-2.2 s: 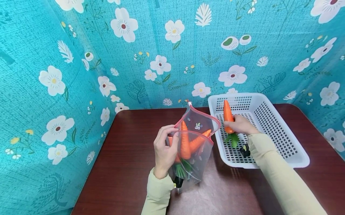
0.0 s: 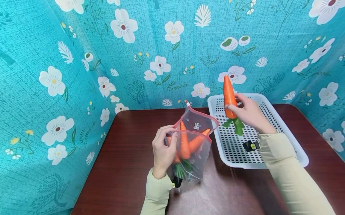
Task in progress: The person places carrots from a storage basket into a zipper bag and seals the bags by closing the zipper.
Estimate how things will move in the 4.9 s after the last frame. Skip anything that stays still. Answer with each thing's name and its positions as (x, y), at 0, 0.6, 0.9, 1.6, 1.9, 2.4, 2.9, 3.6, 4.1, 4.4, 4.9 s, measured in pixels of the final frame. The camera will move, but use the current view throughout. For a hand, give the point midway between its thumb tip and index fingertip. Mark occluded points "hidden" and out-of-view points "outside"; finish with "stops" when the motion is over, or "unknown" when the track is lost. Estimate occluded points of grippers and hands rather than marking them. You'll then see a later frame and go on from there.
orange carrot with green leaves: (230, 100) (230, 94) (228, 91) (221, 88) (216, 90) (208, 93) (203, 101) (202, 111) (201, 115) (198, 118) (194, 145)
right hand: (230, 101) (229, 94) (229, 91) (220, 91) (215, 93) (207, 97) (203, 105) (202, 115) (201, 121) (201, 123) (208, 114)

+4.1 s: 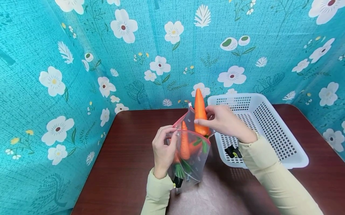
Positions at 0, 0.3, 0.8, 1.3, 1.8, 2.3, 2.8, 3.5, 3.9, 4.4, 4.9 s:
clear zipper bag with red seal: (190, 148) (190, 148) (189, 146) (188, 146) (188, 145) (189, 148) (188, 152) (187, 155) (186, 160) (184, 158) (180, 155)
orange carrot with green leaves: (201, 115) (198, 118) (193, 145) (192, 147) (187, 154) (184, 160) (187, 166) (186, 168) (188, 172) (188, 174) (184, 171)
left hand: (179, 132) (179, 131) (177, 131) (174, 131) (168, 131) (173, 131) (185, 133) (176, 128) (152, 123) (150, 128) (144, 128)
right hand: (201, 121) (200, 123) (208, 114) (211, 120) (205, 112) (197, 114) (186, 123) (186, 130) (182, 139) (192, 138) (216, 139)

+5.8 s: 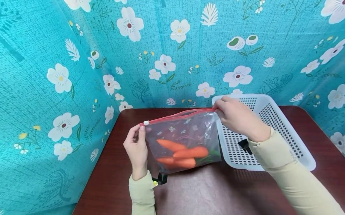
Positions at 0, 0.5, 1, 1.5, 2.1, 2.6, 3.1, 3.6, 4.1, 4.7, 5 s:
orange carrot with green leaves: (193, 153) (191, 153) (191, 153) (178, 152) (175, 153) (176, 152) (180, 151) (181, 151) (184, 151) (187, 150) (188, 151)
left hand: (147, 126) (146, 126) (145, 124) (147, 119) stops
right hand: (219, 112) (210, 108) (172, 117) (151, 118) (151, 119) (151, 118) (158, 116) (163, 116) (167, 115) (172, 114) (175, 114)

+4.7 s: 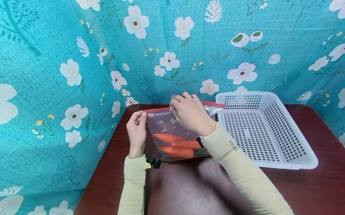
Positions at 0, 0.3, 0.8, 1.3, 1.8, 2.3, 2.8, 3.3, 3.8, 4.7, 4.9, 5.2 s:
clear zipper bag with red seal: (182, 133) (182, 133) (182, 133) (181, 133) (180, 133) (179, 134) (177, 134) (175, 134) (172, 135) (171, 132) (171, 136) (177, 144)
orange carrot with green leaves: (188, 144) (189, 144) (189, 144) (189, 144) (189, 144) (187, 145) (185, 146) (184, 147) (181, 147) (180, 147) (178, 149) (178, 146)
left hand: (149, 112) (149, 112) (147, 112) (145, 112) (145, 112) (143, 112) (141, 112) (139, 112) (135, 113) (145, 128) (146, 127) (150, 135)
right hand: (174, 109) (177, 108) (181, 108) (185, 108) (191, 108) (195, 107) (199, 107) (203, 108) (207, 109) (202, 126) (202, 127) (205, 134)

